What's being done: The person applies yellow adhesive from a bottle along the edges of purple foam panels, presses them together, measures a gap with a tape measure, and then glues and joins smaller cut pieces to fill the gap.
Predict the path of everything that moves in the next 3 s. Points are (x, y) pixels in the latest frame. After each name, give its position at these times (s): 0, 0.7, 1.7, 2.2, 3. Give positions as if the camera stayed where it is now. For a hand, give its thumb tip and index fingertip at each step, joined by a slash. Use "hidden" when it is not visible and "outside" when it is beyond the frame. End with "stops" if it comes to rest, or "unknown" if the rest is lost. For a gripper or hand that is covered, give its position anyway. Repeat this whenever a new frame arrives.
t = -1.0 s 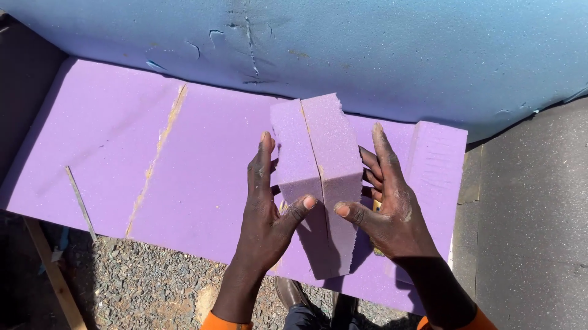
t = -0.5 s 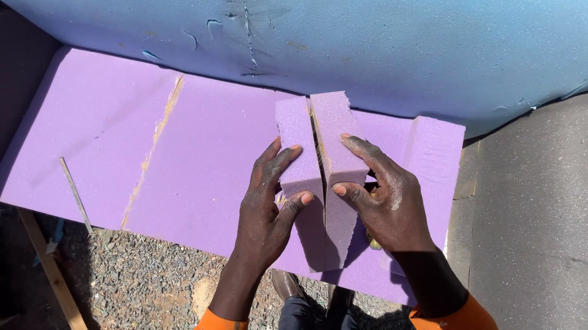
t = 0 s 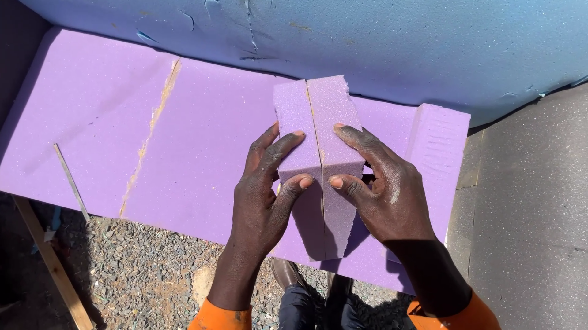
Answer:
purple foam block: (303, 170) (271, 189) (271, 189) (252, 179) (272, 186)
purple foam block: (338, 165) (315, 185) (315, 185) (285, 169) (297, 179)
left hand: (305, 176)/(300, 137) (247, 167)/(231, 120) (219, 148)/(215, 114) (216, 182)/(242, 158) (257, 174)/(254, 163)
right hand: (332, 175)/(337, 131) (371, 186)/(385, 118) (372, 127)/(354, 107) (314, 149)/(306, 123) (309, 157)/(313, 150)

